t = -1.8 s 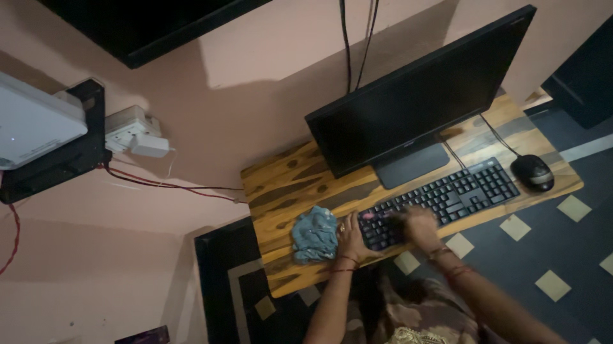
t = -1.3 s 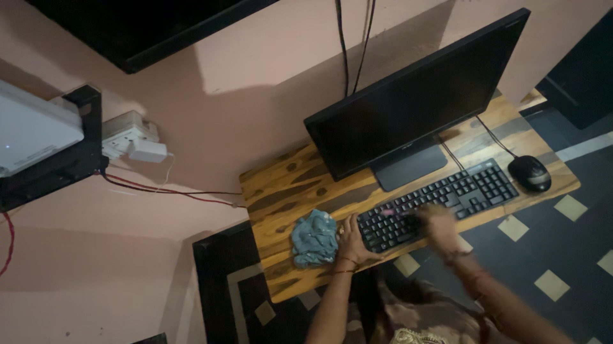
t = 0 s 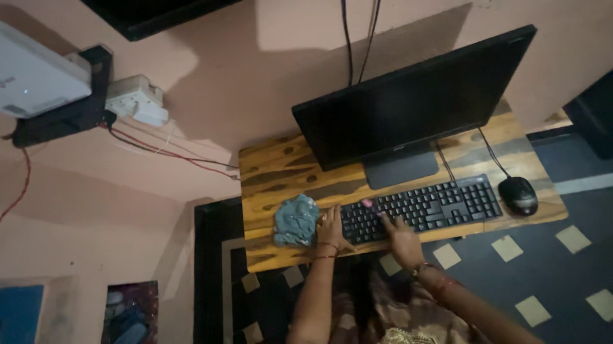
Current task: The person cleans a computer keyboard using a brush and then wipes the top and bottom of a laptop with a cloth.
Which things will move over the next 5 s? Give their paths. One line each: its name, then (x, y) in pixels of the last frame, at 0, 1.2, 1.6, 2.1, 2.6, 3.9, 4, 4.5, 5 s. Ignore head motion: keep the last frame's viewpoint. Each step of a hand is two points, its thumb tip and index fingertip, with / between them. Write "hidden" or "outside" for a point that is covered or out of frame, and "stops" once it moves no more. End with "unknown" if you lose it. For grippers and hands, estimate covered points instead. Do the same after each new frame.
black computer keyboard: (420, 209) (421, 211) (419, 213) (420, 211) (420, 214) (415, 215) (414, 217) (417, 217) (434, 214)
pink and purple toothbrush: (381, 216) (381, 218) (444, 208) (393, 222) (374, 237) (386, 245) (376, 247) (431, 250) (510, 234)
left hand: (356, 250)/(338, 204) (352, 251)/(337, 204) (353, 253)/(336, 205) (353, 254)/(336, 207) (353, 254)/(338, 206) (352, 254)/(335, 206) (352, 254)/(336, 206) (353, 252)/(338, 205) (387, 247)/(366, 200)
right hand: (400, 235)/(390, 212) (396, 226)/(383, 214) (463, 220)/(452, 205) (407, 236)/(398, 223) (389, 244)/(379, 233) (403, 255)/(392, 246) (402, 261)/(392, 251) (435, 270)/(434, 260) (515, 252)/(511, 239)

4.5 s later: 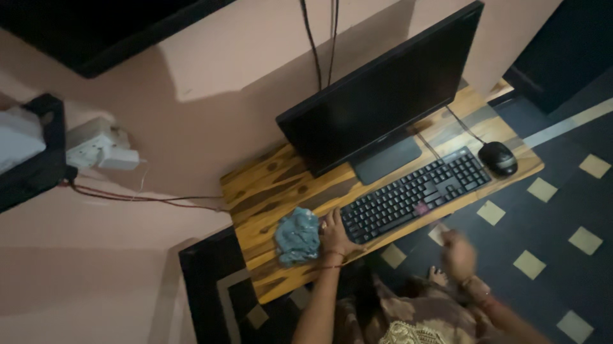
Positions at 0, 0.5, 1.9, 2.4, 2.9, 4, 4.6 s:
black computer keyboard: (416, 196) (431, 189) (422, 191) stops
pink and purple toothbrush: (437, 224) (502, 188) (502, 164) (495, 171) (495, 179) (478, 182) (480, 196)
left hand: (365, 248)/(337, 206) (396, 233)/(365, 193) (423, 198)/(412, 170) (426, 206)/(412, 171) (425, 200)/(412, 170) (427, 203)/(414, 172) (429, 208)/(412, 172)
right hand: (446, 242)/(442, 232) (511, 204)/(504, 193) (517, 185)/(504, 164) (515, 191)/(497, 172) (513, 199)/(498, 180) (500, 201)/(485, 180) (498, 215)/(482, 194)

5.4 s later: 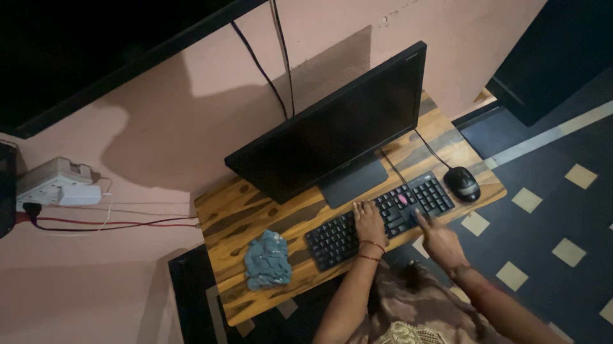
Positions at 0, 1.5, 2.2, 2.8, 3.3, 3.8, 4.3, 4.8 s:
pink and purple toothbrush: (415, 212) (408, 211) (404, 222) (385, 247) (384, 247) (408, 237) (359, 234) (400, 207)
left hand: (382, 235)/(367, 199) (369, 255)/(339, 214) (367, 260)/(337, 218) (344, 274)/(312, 229) (341, 272)/(302, 232) stops
right hand: (431, 233)/(418, 210) (422, 238)/(409, 211) (419, 248)/(404, 222) (404, 267)/(392, 251) (399, 269)/(387, 245) (417, 257)/(405, 239) (371, 245)/(369, 240) (417, 215)/(411, 207)

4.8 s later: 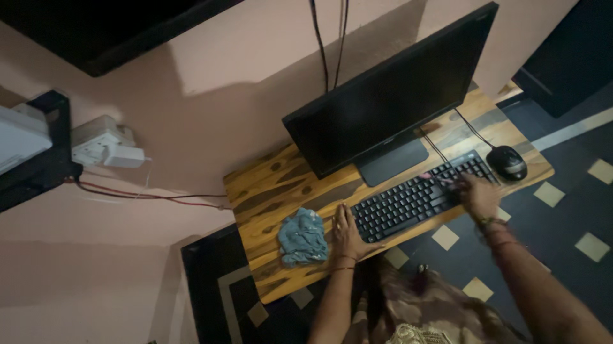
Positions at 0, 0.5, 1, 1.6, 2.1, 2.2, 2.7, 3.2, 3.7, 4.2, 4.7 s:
black computer keyboard: (424, 197) (430, 193) (432, 193) (441, 192) (435, 194) (432, 191) (409, 180) (399, 179) (405, 182) (417, 189) (446, 199)
pink and purple toothbrush: (445, 181) (422, 187) (398, 210) (456, 211) (516, 209) (509, 211) (486, 203) (484, 209) (474, 216) (480, 210) (482, 207)
left hand: (385, 245)/(343, 203) (387, 243)/(347, 201) (389, 242)/(351, 200) (398, 240)/(373, 192) (402, 234)/(381, 185) (402, 232)/(378, 186) (380, 203)/(376, 197) (369, 195)/(370, 195) (375, 204)/(378, 201) (393, 214)/(395, 209) (435, 238)/(434, 228)
right hand: (465, 188)/(458, 180) (440, 196)/(434, 193) (419, 215)/(414, 213) (470, 226)/(463, 217) (525, 223)/(525, 221) (519, 225)/(522, 221) (492, 217)/(494, 210) (485, 225)/(488, 219) (476, 232)/(480, 226) (484, 228)/(488, 223) (485, 221)/(486, 220)

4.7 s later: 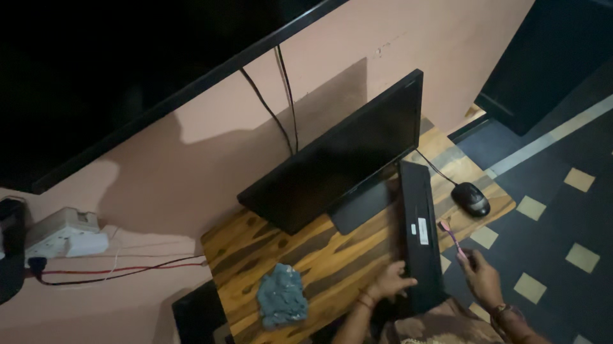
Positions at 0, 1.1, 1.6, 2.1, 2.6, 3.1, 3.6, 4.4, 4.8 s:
black computer keyboard: (420, 237) (375, 213) (380, 211) stops
pink and purple toothbrush: (456, 242) (428, 226) (379, 243) (391, 239) (395, 243) (395, 244) (367, 249) (372, 236) (376, 238)
left hand: (416, 280)/(414, 268) (359, 236)/(336, 213) (365, 275)/(319, 246) stops
right hand: (460, 257)/(462, 254) (437, 238)/(437, 224) (406, 253)/(388, 234) (410, 255)/(397, 241) (415, 260)/(397, 244) (409, 254)/(406, 247) (395, 260)/(371, 241) (390, 249)/(370, 234) (397, 245)/(376, 230)

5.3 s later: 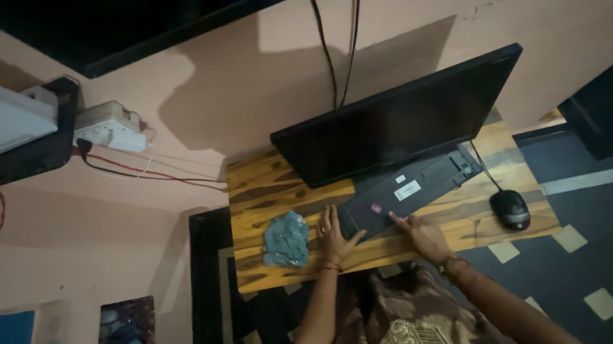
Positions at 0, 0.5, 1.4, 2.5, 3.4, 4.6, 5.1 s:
black computer keyboard: (407, 194) (409, 194) (410, 196) (379, 201) (359, 201) (386, 195) (398, 189)
pink and purple toothbrush: (393, 217) (439, 235) (404, 222) (275, 204) (285, 211) stops
blue-grey cloth: (285, 240) (285, 240) (285, 240) (285, 240) (280, 239) (362, 217) (424, 176)
left hand: (364, 232)/(333, 206) (380, 201)/(366, 188) (421, 222)/(420, 223) (264, 209)/(254, 198) (297, 293)/(299, 262) (353, 244)/(329, 204) (360, 244)/(334, 202)
right hand: (418, 230)/(397, 209) (458, 251)/(448, 229) (434, 240)/(430, 219) (329, 226)/(325, 213) (284, 242)/(280, 219) (353, 237)/(346, 216) (416, 197)/(411, 179)

